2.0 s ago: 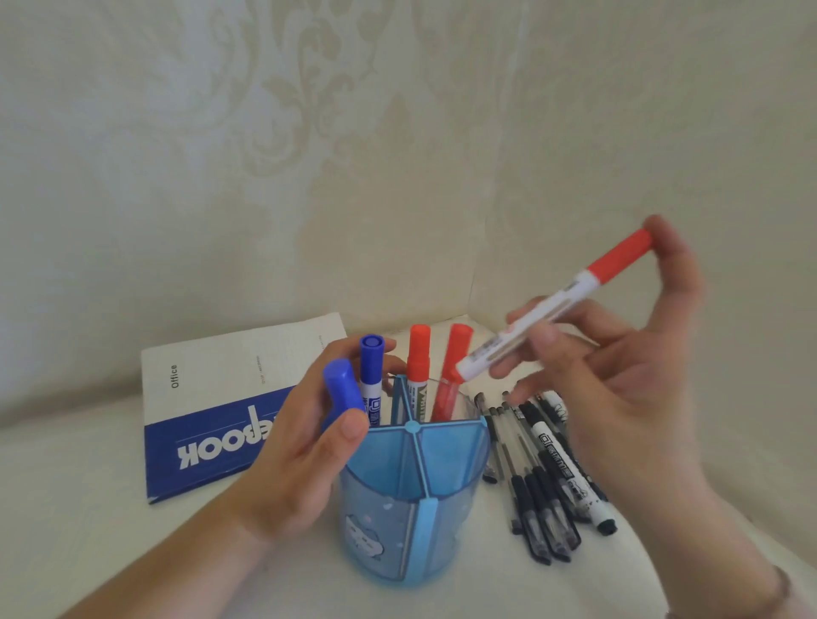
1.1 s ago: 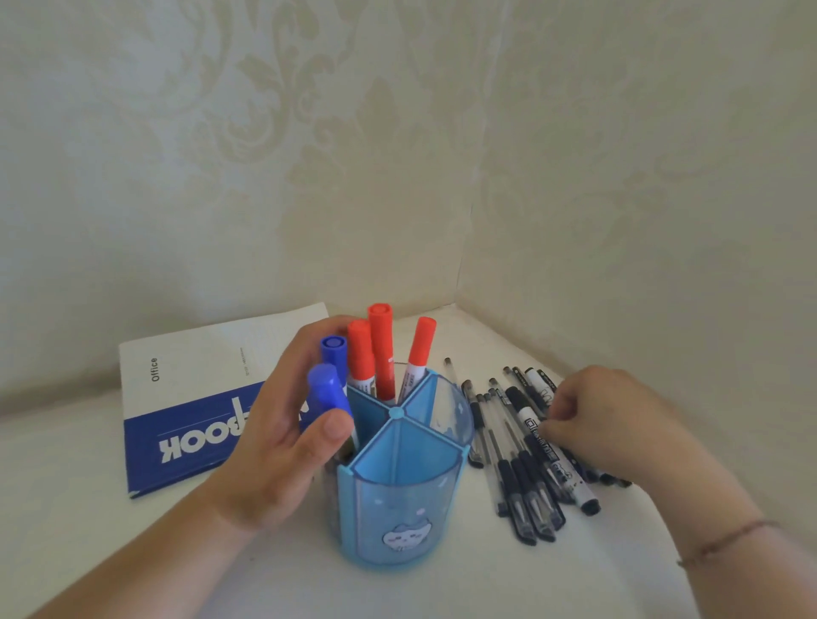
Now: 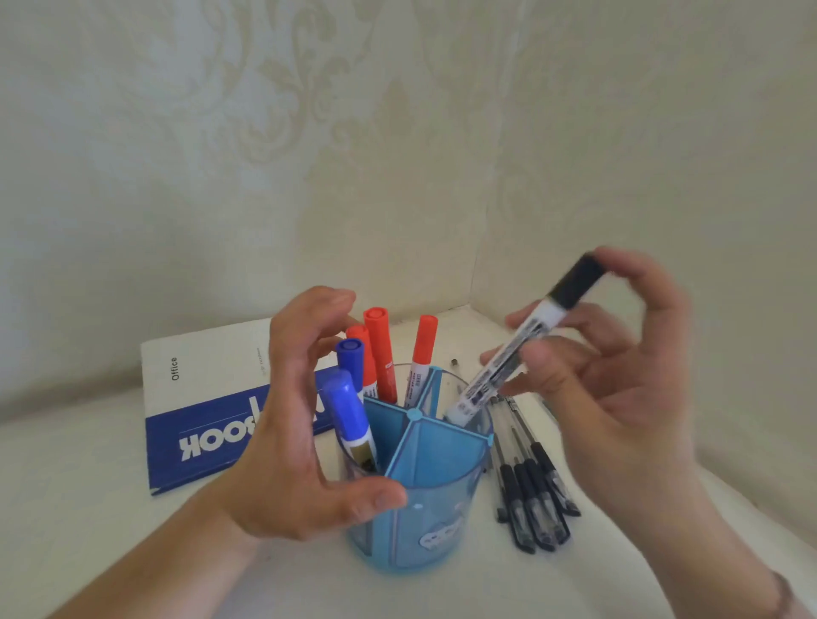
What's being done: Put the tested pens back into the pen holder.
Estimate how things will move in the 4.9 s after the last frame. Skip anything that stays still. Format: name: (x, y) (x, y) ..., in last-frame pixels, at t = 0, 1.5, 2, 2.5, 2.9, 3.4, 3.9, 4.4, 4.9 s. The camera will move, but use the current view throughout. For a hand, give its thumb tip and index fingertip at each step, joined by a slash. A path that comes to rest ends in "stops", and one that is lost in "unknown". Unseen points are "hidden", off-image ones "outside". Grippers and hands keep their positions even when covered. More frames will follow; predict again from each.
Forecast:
black-capped white marker: (525, 340) (368, 352) stops
black gel pen: hidden (619, 428) (611, 301) (456, 372) stops
black gel pen: hidden (556, 432) (556, 432) (556, 432) (565, 440) (616, 332) (478, 395) stops
black gel pen: hidden hidden hidden hidden hidden (549, 445) (549, 445) (565, 446) (577, 317)
left hand: (415, 460)/(362, 292) (396, 443)/(369, 302) (379, 407)/(356, 299) (333, 400)/(361, 302) (346, 390)/(368, 307) (344, 400)/(375, 304) (342, 395)/(374, 307) (359, 395)/(384, 312) (349, 395)/(374, 306)
right hand: (529, 338)/(591, 259) (602, 391)/(597, 380) (615, 304)/(706, 217) (564, 335)/(558, 315) (538, 394)/(535, 367) (631, 310)/(610, 294) (523, 349)/(503, 314) (555, 408)/(535, 379) (551, 325)/(523, 338)

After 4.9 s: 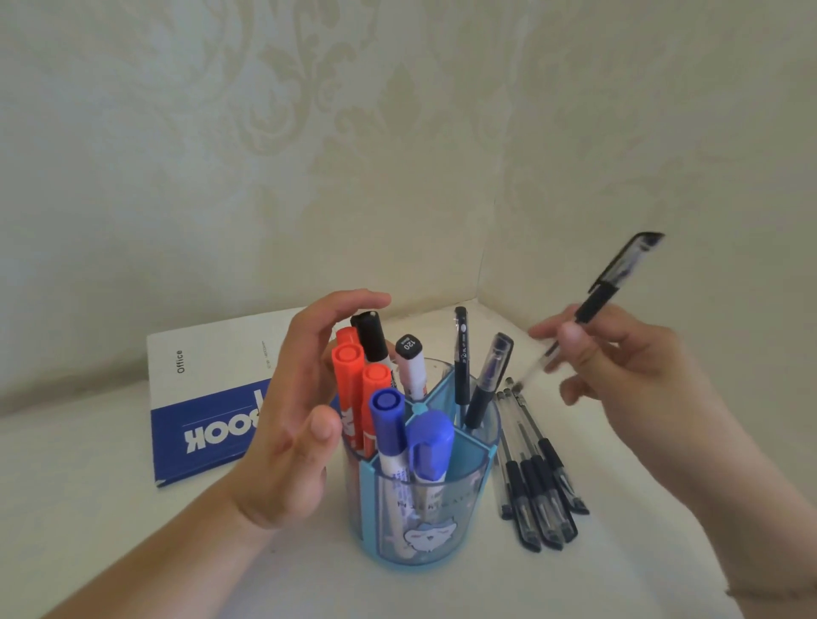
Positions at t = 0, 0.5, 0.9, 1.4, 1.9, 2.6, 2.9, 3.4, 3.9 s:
black gel pen: (590, 309) (473, 369) (473, 369) (473, 369) hidden hidden hidden hidden hidden
black gel pen: (546, 447) (546, 447) (558, 458) (552, 435) (474, 377) (501, 419) (501, 419) hidden hidden
black gel pen: hidden hidden (532, 475) (532, 475) (532, 475) (578, 344) (551, 344) (494, 378) (494, 378)
black gel pen: hidden hidden hidden (509, 485) (509, 485) (509, 485) (509, 485) (528, 493) (603, 315)
left hand: (353, 388)/(380, 298) (354, 379)/(378, 297) (356, 385)/(380, 296) (351, 387)/(377, 290) (358, 388)/(382, 295) (354, 384)/(379, 291) (358, 384)/(378, 291) (350, 384)/(365, 290) (377, 397)/(394, 287)
right hand: (562, 318)/(534, 331) (534, 348)/(517, 298) (561, 438)/(537, 447) (577, 439)/(570, 435) (514, 373)/(501, 310) (566, 355)/(572, 329) (582, 335)/(612, 261) (525, 510)/(507, 485) (627, 311)/(719, 239)

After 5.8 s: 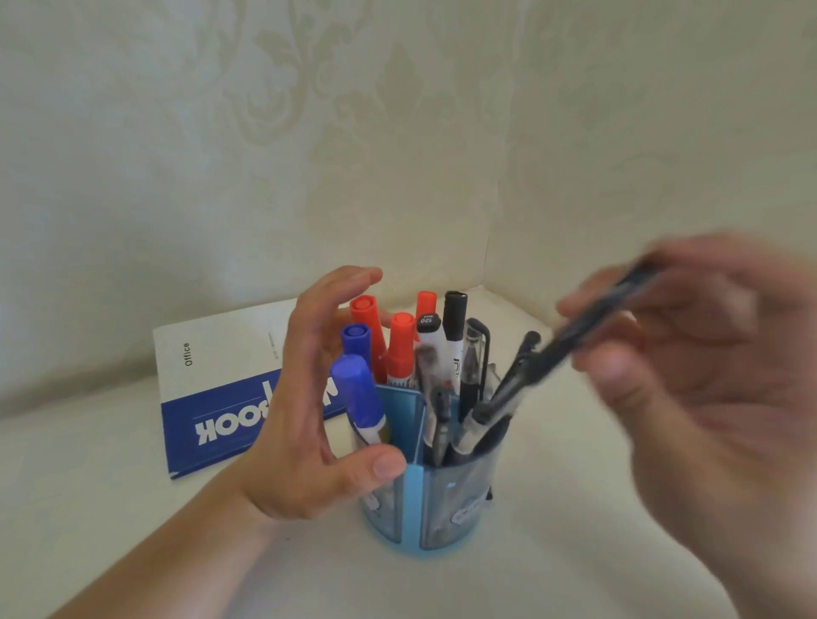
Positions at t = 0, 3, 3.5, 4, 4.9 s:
blue pen holder: (424, 468) (425, 470) (423, 474) (420, 475) (494, 386)
black gel pen: hidden (565, 283) (522, 316) (411, 400) hidden
left hand: (421, 415)/(383, 274) (415, 390)/(385, 286) (420, 387)/(383, 275) (366, 373)/(388, 283) (484, 404)/(449, 318)
right hand: (631, 330)/(601, 255) (576, 292)/(572, 272) unknown

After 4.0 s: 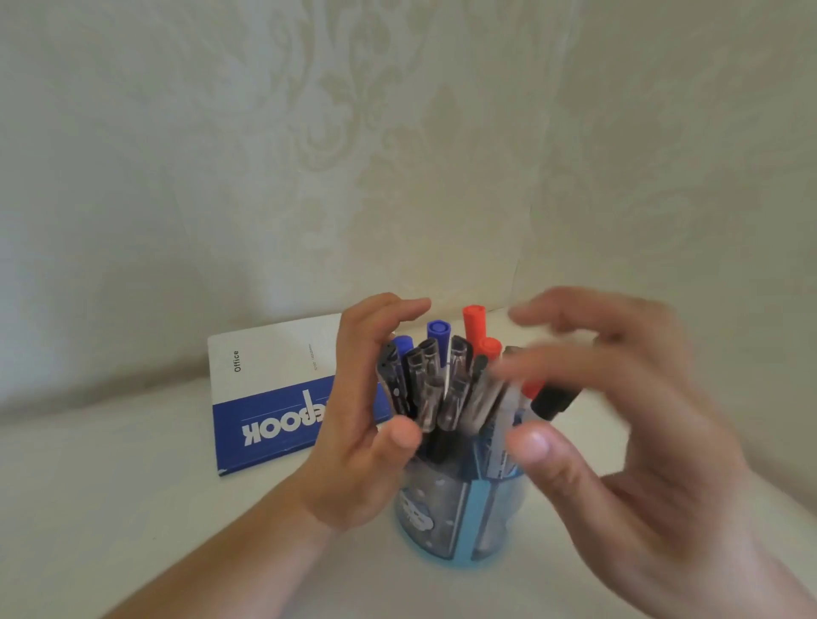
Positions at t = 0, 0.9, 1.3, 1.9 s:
blue pen holder: (465, 485) (527, 408) (516, 301) (518, 299)
blue and white notebook: (296, 388) (296, 388) (296, 388) (368, 386)
left hand: (422, 389)/(434, 306) (516, 424)/(485, 340) (512, 338)/(510, 303) (392, 421)/(373, 368)
right hand: (459, 531)/(442, 452) (528, 447)/(545, 340) (510, 333)/(536, 339) (516, 374)/(530, 372)

